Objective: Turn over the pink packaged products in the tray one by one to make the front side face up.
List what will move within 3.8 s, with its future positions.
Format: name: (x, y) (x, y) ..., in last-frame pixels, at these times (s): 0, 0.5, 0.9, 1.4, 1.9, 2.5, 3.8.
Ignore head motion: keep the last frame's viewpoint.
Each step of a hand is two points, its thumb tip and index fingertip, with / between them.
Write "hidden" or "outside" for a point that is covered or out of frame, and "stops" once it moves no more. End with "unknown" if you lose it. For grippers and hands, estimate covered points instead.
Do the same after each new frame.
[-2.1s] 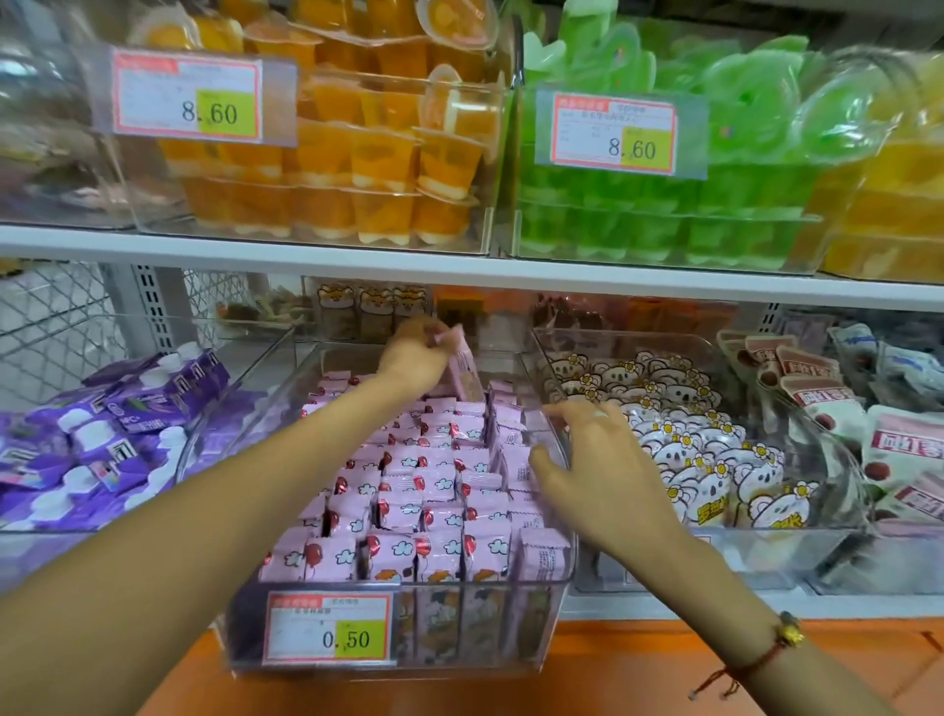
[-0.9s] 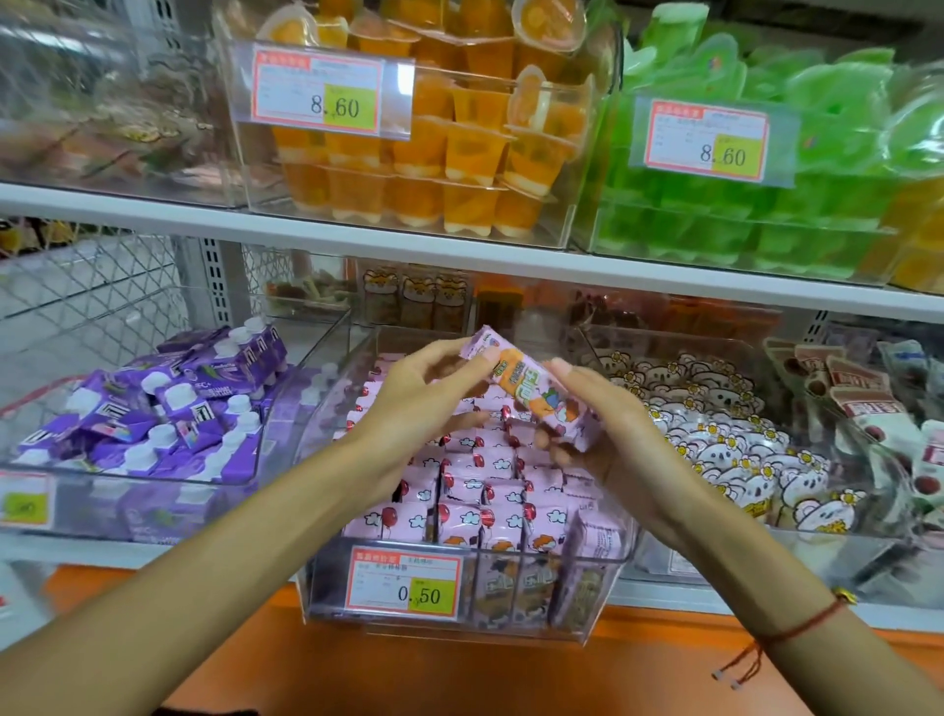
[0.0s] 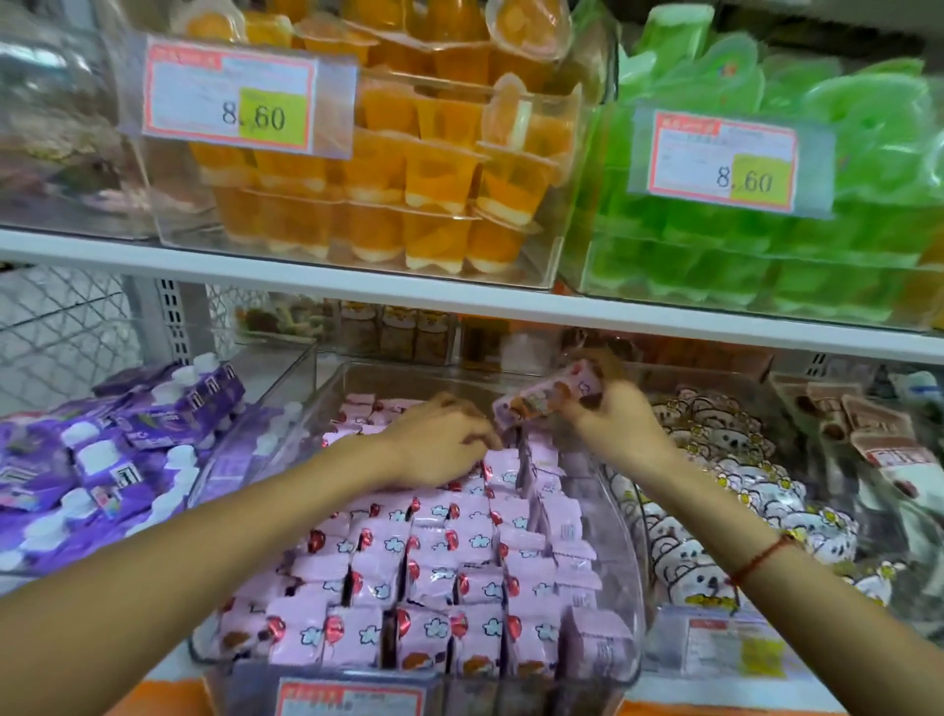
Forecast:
pink snack packet: (546, 394) (500, 440) (503, 448) (503, 448) hidden hidden hidden
pink snack packet: hidden hidden (504, 429) (509, 398) (523, 382) (493, 404) (493, 401)
left hand: (484, 440)/(504, 444) (460, 424)/(478, 410) (484, 443)/(501, 425) (477, 438)/(499, 420) (505, 449)/(517, 359) (492, 356)/(487, 405) (482, 436)/(500, 429)
right hand: (553, 392)/(559, 374) (504, 430)/(487, 430) (518, 403)/(505, 404) (533, 367)/(530, 387) (569, 368)/(558, 364) (489, 415)/(471, 375) (491, 415)/(501, 398)

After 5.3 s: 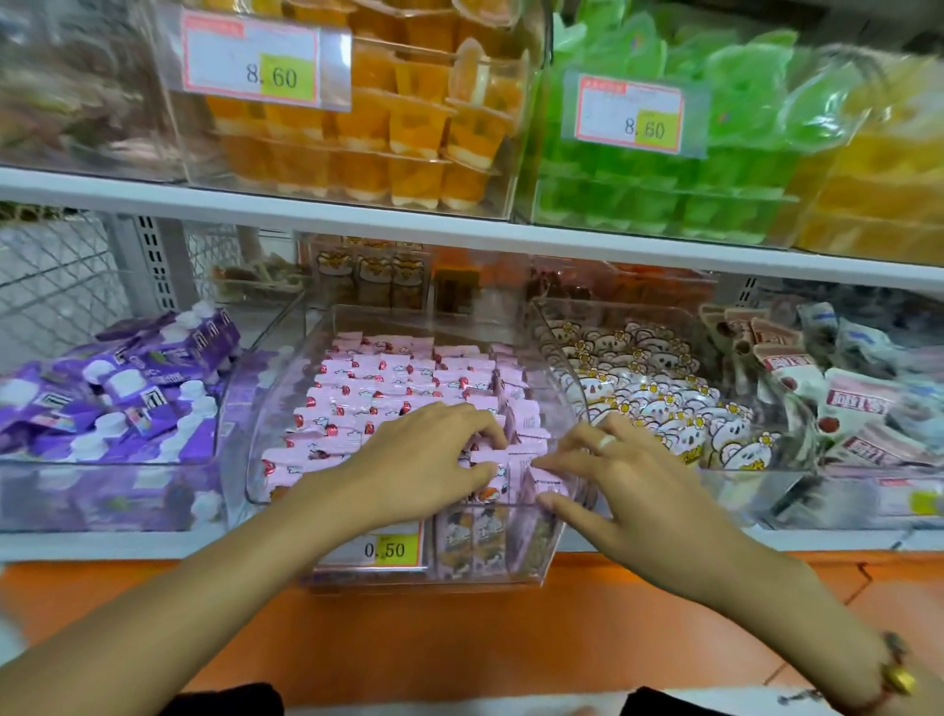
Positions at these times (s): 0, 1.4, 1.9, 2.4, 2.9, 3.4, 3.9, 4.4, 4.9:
pink snack packet: (541, 505) (548, 381) (529, 387) (550, 439) (526, 527) (532, 513) stops
pink snack packet: hidden hidden hidden hidden hidden (531, 444) (580, 371) (534, 383) (544, 367)
left hand: (500, 458)/(511, 435) (499, 366)/(535, 414) (543, 389)/(532, 366) (516, 480)/(518, 450) (497, 473)/(507, 447) (501, 473)/(539, 457) (512, 459)/(536, 438) (502, 388)/(510, 366) (487, 343)/(509, 373)
right hand: (531, 496)/(526, 460) (565, 364)/(560, 361) (532, 415)/(558, 312) (551, 428)/(567, 385) (521, 488)/(515, 487) (501, 457)/(506, 433) (639, 324)/(631, 335) (598, 337)/(573, 350) (567, 367)/(562, 350)

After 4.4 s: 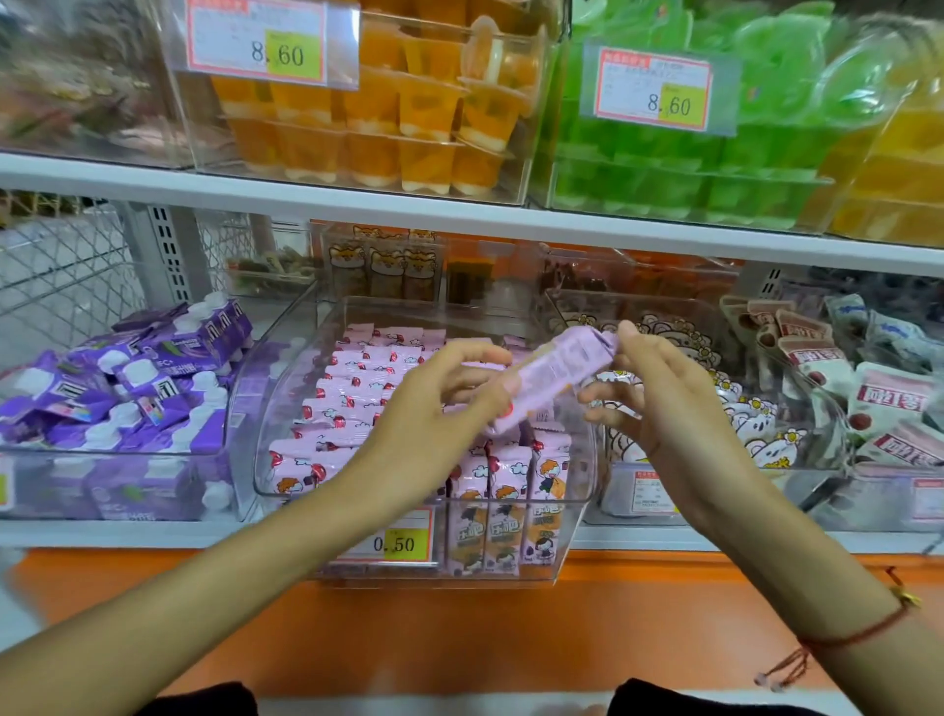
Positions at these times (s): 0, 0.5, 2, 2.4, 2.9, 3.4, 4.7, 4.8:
pink snack packet: (549, 375) (560, 358) (547, 453) (550, 444) stops
pink snack packet: hidden hidden hidden (542, 432) (575, 363) (544, 385) (599, 352) (583, 367)
left hand: (516, 379)/(523, 357) (500, 333)/(522, 364) (551, 487)/(547, 440) (534, 457)/(543, 436) (532, 437)/(547, 417) (537, 433)/(548, 365) (568, 476)/(555, 434) (571, 485)/(559, 441)
right hand: (616, 327)/(589, 341) (584, 358)/(578, 341) (549, 428)/(531, 423) (524, 432)/(525, 407) (627, 307)/(619, 316) (606, 341)/(592, 347) (593, 348)/(631, 315) (573, 364)/(602, 326)

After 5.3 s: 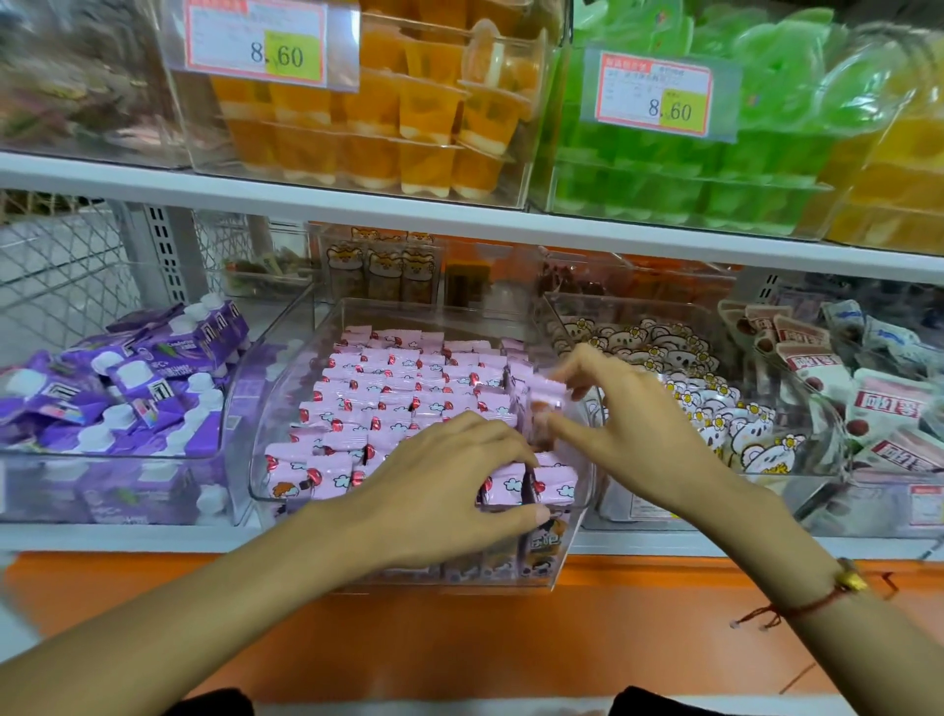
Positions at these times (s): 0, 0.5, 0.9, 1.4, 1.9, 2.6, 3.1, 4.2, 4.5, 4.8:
pink snack packet: (544, 410) (542, 432) (542, 432) (542, 432) hidden hidden hidden hidden hidden hidden
pink snack packet: (534, 412) (534, 412) (537, 411) (600, 338) (542, 356) (525, 346) (616, 313) (532, 428) hidden hidden
left hand: (554, 506)/(547, 455) (541, 454)/(534, 419) (537, 452)/(531, 418) (501, 392)/(516, 375) (510, 381)/(510, 348) (483, 318)/(502, 331) (534, 402)/(529, 407) (510, 416)/(531, 409) (509, 403)/(526, 385) (520, 403)/(535, 414)
right hand: (531, 416)/(548, 385) (565, 376)/(547, 372) (527, 388)/(532, 388) (649, 291)/(654, 298) (609, 319)/(591, 323) (534, 373)/(530, 329) (622, 317)/(666, 251) (536, 406)/(529, 398) (552, 400)/(538, 398) (568, 391)/(575, 420)

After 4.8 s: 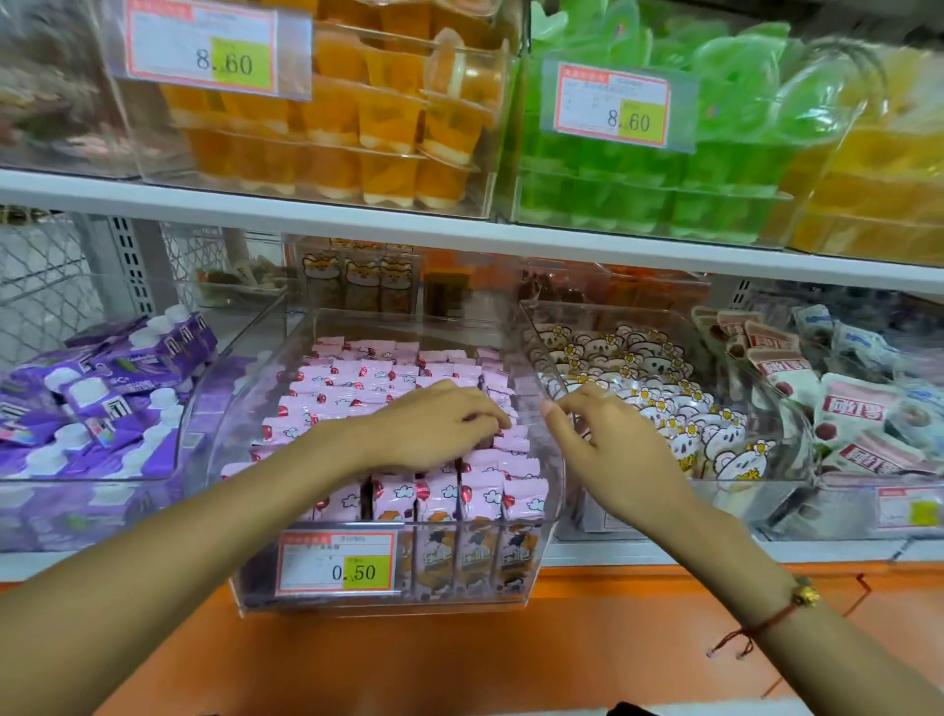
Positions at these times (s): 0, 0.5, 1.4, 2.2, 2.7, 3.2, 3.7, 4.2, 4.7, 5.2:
pink snack packet: (501, 406) (502, 399) (499, 376) (502, 357) (596, 339) (514, 368) (499, 413) hidden hidden hidden
pink snack packet: hidden hidden hidden hidden hidden hidden hidden (498, 389) (497, 385) (456, 347)
left hand: (494, 414)/(510, 424) (500, 403)/(497, 406) (430, 323)/(463, 335) (519, 366)/(528, 315) (483, 399)/(488, 394) (481, 416)/(498, 401) (473, 400)/(488, 385) (493, 376)/(495, 387) (497, 363)/(496, 372) (395, 302)/(420, 308)
right hand: (541, 400)/(549, 430) (567, 410)/(564, 386) (499, 361)/(499, 317) (497, 385)/(515, 298) (568, 337)/(602, 316) (510, 363)/(520, 332) (506, 392)/(496, 393) (542, 407)/(549, 364) (568, 424)/(556, 371) (525, 362)/(530, 315)

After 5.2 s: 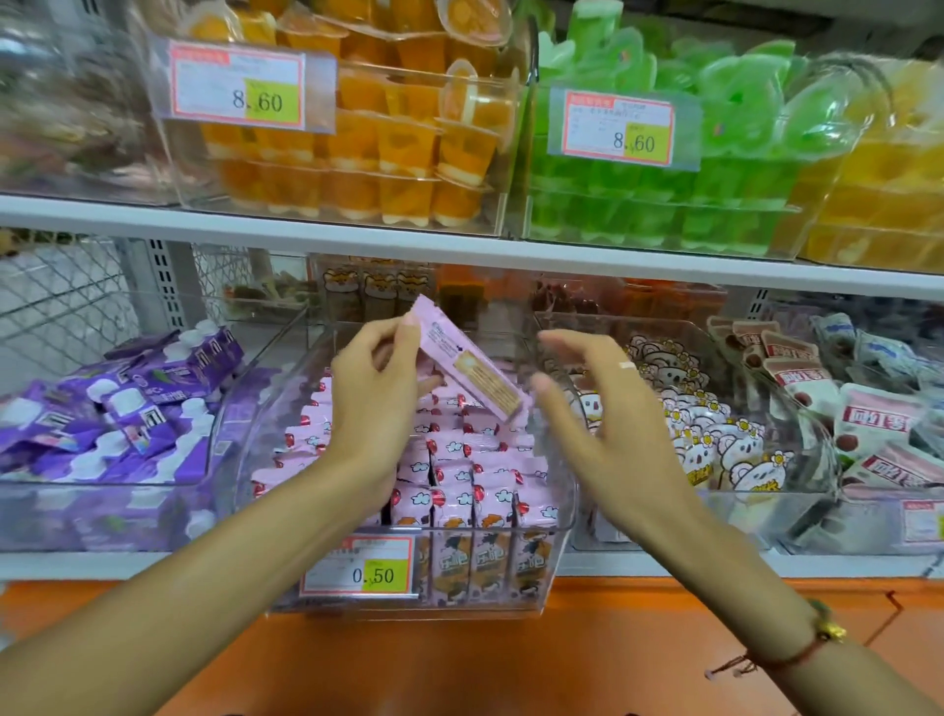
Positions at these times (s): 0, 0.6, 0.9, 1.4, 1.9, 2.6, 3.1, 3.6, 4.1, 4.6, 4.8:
pink snack packet: (468, 360) (504, 388) (500, 334) (563, 341) (611, 334) (538, 350) (506, 390) hidden hidden hidden hidden
pink snack packet: hidden hidden hidden hidden hidden hidden hidden (508, 392) (507, 395) (476, 342) (453, 374)
left hand: (409, 318)/(433, 323) (496, 367)/(520, 375) (522, 352)/(500, 310) (525, 351)/(518, 317) (501, 371)/(515, 355) (497, 421)/(514, 417) (491, 423)/(511, 416) (501, 408)/(517, 399) (509, 384)/(509, 378) (437, 302)/(438, 298) (405, 331)/(413, 330)
right hand: (533, 374)/(538, 329) (496, 382)/(466, 433) (524, 349)/(518, 326) (589, 348)/(578, 348) (589, 352)/(626, 326) (527, 363)/(546, 316) (504, 401)/(500, 375) (542, 392)/(537, 370) (546, 409)/(537, 381) (564, 370)/(556, 411) (481, 380)/(488, 340)

